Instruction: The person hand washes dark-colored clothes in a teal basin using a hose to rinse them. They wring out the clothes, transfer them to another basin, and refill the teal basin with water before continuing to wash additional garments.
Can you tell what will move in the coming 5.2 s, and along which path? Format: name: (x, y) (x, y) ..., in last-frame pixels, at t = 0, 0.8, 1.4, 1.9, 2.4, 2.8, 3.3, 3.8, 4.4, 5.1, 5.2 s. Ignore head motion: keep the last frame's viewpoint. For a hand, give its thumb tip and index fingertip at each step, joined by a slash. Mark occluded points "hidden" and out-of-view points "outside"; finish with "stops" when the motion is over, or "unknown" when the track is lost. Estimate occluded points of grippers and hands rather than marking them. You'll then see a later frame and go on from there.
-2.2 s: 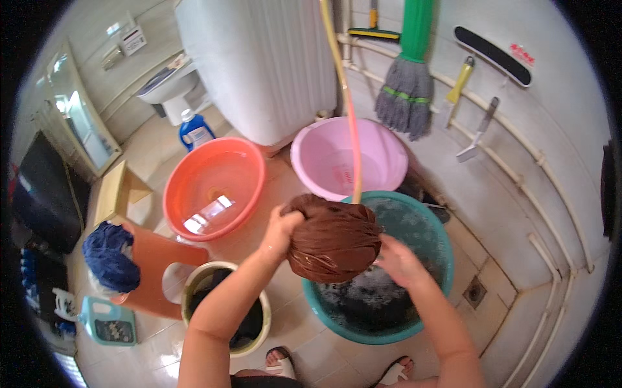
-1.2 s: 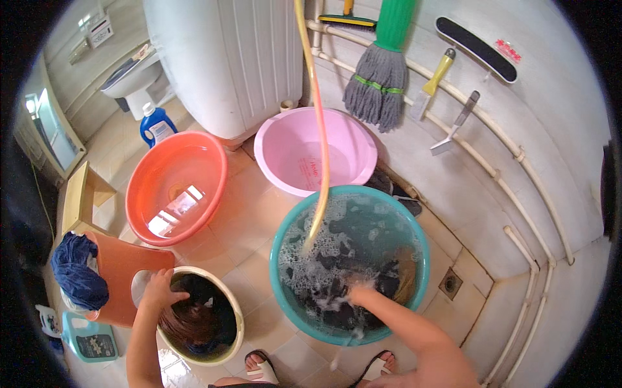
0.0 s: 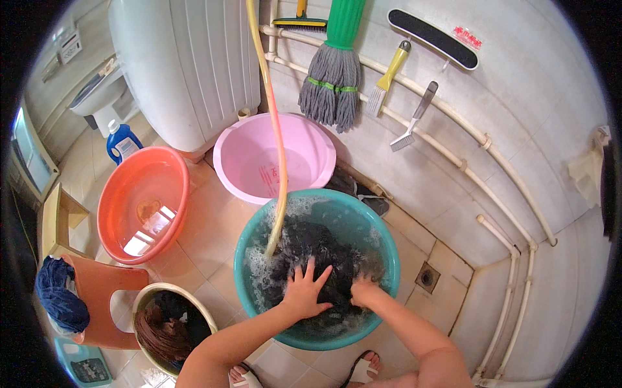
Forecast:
black garment with tan lining: (316, 267) (339, 275) (321, 261) (322, 266) (333, 257) (326, 263) (330, 259) (343, 262) (337, 266) (349, 269) (357, 266)
left hand: (329, 304)/(329, 266) (312, 264)/(306, 267) (312, 261)/(296, 226) (309, 261)/(303, 253) (294, 242)/(306, 246) (311, 249)/(304, 250) (279, 251)/(298, 252) (357, 298)/(350, 283) (308, 260)/(319, 274) (305, 262)/(298, 263) (312, 266)/(304, 262)
right hand: (349, 300)/(353, 278) (377, 233)/(379, 228) (351, 251)/(356, 230) (328, 256)/(334, 249) (299, 258)/(309, 258) (331, 258)/(340, 250) (287, 278)/(296, 268) (373, 249)/(379, 246) (317, 269)/(327, 256) (374, 227)/(369, 235) (396, 229)/(396, 238)

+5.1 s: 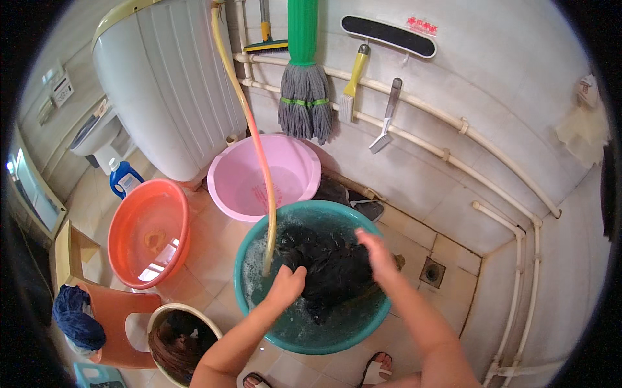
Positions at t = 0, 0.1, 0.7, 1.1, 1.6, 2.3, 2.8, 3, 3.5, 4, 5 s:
black garment with tan lining: (332, 274) (337, 270) (328, 281) (328, 280) (330, 284) (341, 272) (323, 266) (320, 276) (326, 285) (323, 281) (329, 305)
left hand: (298, 272)/(293, 274) (302, 274)/(297, 272) (309, 273)/(290, 264) (293, 257)/(308, 252) (316, 256)/(307, 255) (316, 277)/(303, 258) (233, 274)/(232, 267) (253, 290)/(250, 277) (310, 289)/(297, 271) (283, 259)/(306, 256) (321, 268)/(308, 264)
right hand: (361, 231)/(358, 240) (383, 230)/(386, 239) (326, 267)/(327, 252) (295, 281)/(298, 269) (350, 233)/(359, 238) (326, 265)/(339, 250) (431, 216)/(430, 219) (385, 240)/(391, 227) (327, 269)/(326, 252) (283, 295)/(277, 281) (337, 258)/(340, 248)

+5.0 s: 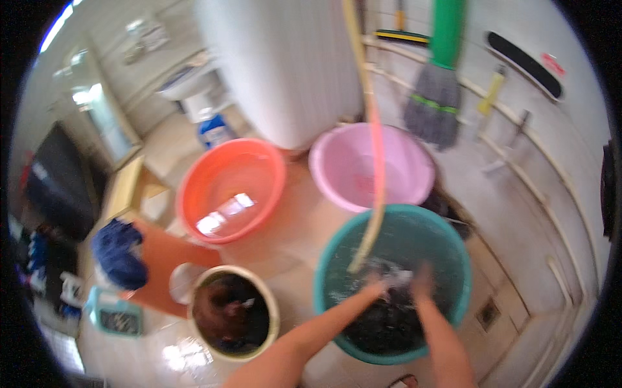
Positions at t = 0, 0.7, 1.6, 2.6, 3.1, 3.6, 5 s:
black garment with tan lining: (389, 315) (394, 310) (393, 297) (387, 304) (396, 285) (393, 278) (407, 270)
left hand: (398, 277)/(385, 268) (399, 273)/(400, 272) (382, 306)/(388, 272) (376, 263)/(387, 265) (380, 312)/(381, 287) (377, 306)/(375, 303) (370, 262)/(376, 266)
right hand: (416, 271)/(421, 263) (416, 255)/(417, 257) (402, 289)/(412, 266) (383, 285)/(392, 283) (398, 323)/(413, 298) (393, 306)/(395, 290) (454, 287)/(452, 269)

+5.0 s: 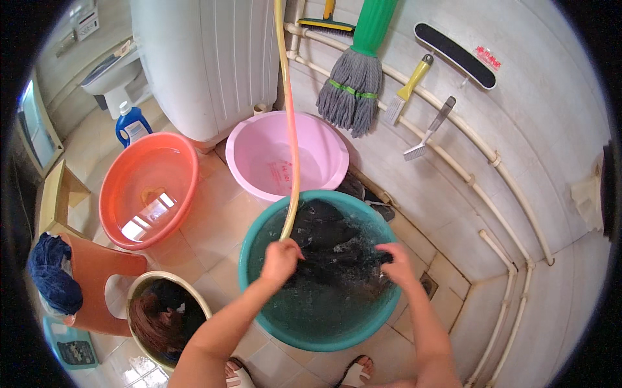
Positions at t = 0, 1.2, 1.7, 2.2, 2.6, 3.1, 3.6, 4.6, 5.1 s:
black garment with tan lining: (332, 254) (330, 247) (312, 249) (325, 252) (315, 249) (322, 259) (334, 253) (323, 260) (374, 204)
left hand: (293, 250)/(300, 254) (280, 235)/(287, 237) (314, 275)/(304, 256) (289, 242)/(290, 243) (300, 228)/(305, 220) (347, 274)/(345, 255) (264, 228)/(261, 233) (310, 254)/(311, 250) (326, 270)/(309, 227)
right hand: (385, 265)/(380, 248) (406, 235)/(408, 230) (325, 275)/(327, 250) (380, 246)/(378, 226) (354, 257)/(347, 237) (365, 259)/(360, 240) (418, 246)/(415, 228) (358, 244)/(362, 240) (516, 36)/(499, 41)

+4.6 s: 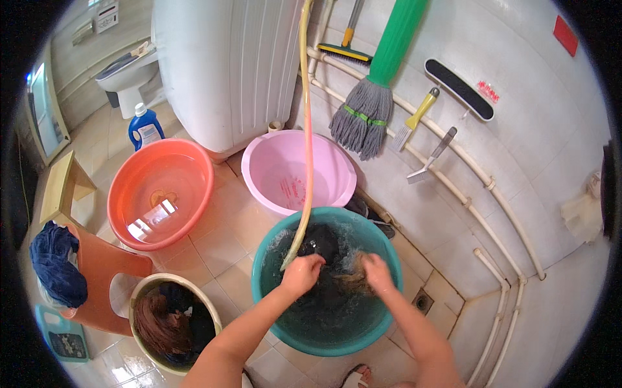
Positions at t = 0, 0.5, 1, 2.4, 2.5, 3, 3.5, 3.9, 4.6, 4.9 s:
black garment with tan lining: (330, 272) (387, 220) (390, 242) (354, 271) (359, 269) (379, 248) (338, 271) (336, 283) (361, 272) (370, 275)
left hand: (319, 265)/(321, 262) (335, 280)/(321, 240) (318, 209)/(323, 215) (329, 299)/(315, 252) (331, 301)/(316, 253) (321, 274)/(313, 268) (319, 298)/(319, 263) (315, 301)/(314, 271) (356, 307)/(315, 263) (338, 269)/(334, 255)
right hand: (363, 259)/(366, 255) (511, 86)/(497, 89) (543, 114)/(535, 117) (390, 248)/(386, 225) (401, 242)/(396, 217) (450, 210)/(446, 185) (348, 287)/(337, 265) (350, 288)/(349, 278) (401, 265)/(405, 247) (413, 277)/(419, 255)

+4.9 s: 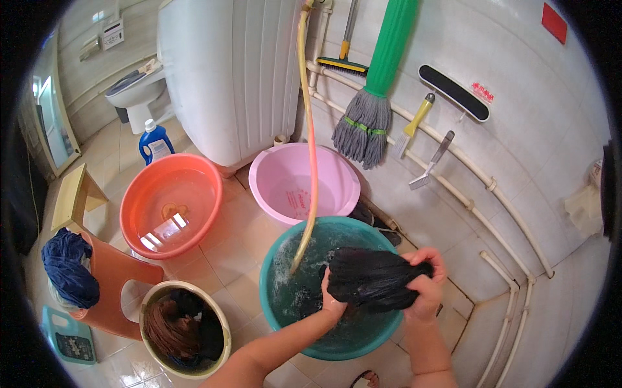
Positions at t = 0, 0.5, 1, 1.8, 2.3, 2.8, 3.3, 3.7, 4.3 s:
black garment with tan lining: (374, 279) (372, 255) (374, 242) (343, 265) (355, 278) (361, 293) (304, 283) (168, 299) (178, 313)
left hand: (345, 275)/(341, 262) (393, 262)/(376, 245) (371, 250)/(358, 233) (325, 252)/(329, 246) (362, 282)/(361, 259) (366, 303)/(367, 286) (295, 272)/(297, 257) (134, 284)/(144, 280) (144, 301)/(129, 288)
right hand: (413, 279)/(418, 257) (389, 256)/(373, 252) (407, 237)/(384, 228) (385, 242)/(356, 239) (358, 253)/(345, 246) (352, 263)/(338, 259) (322, 272)/(308, 269) (324, 276)/(319, 274) (314, 293)/(313, 288)

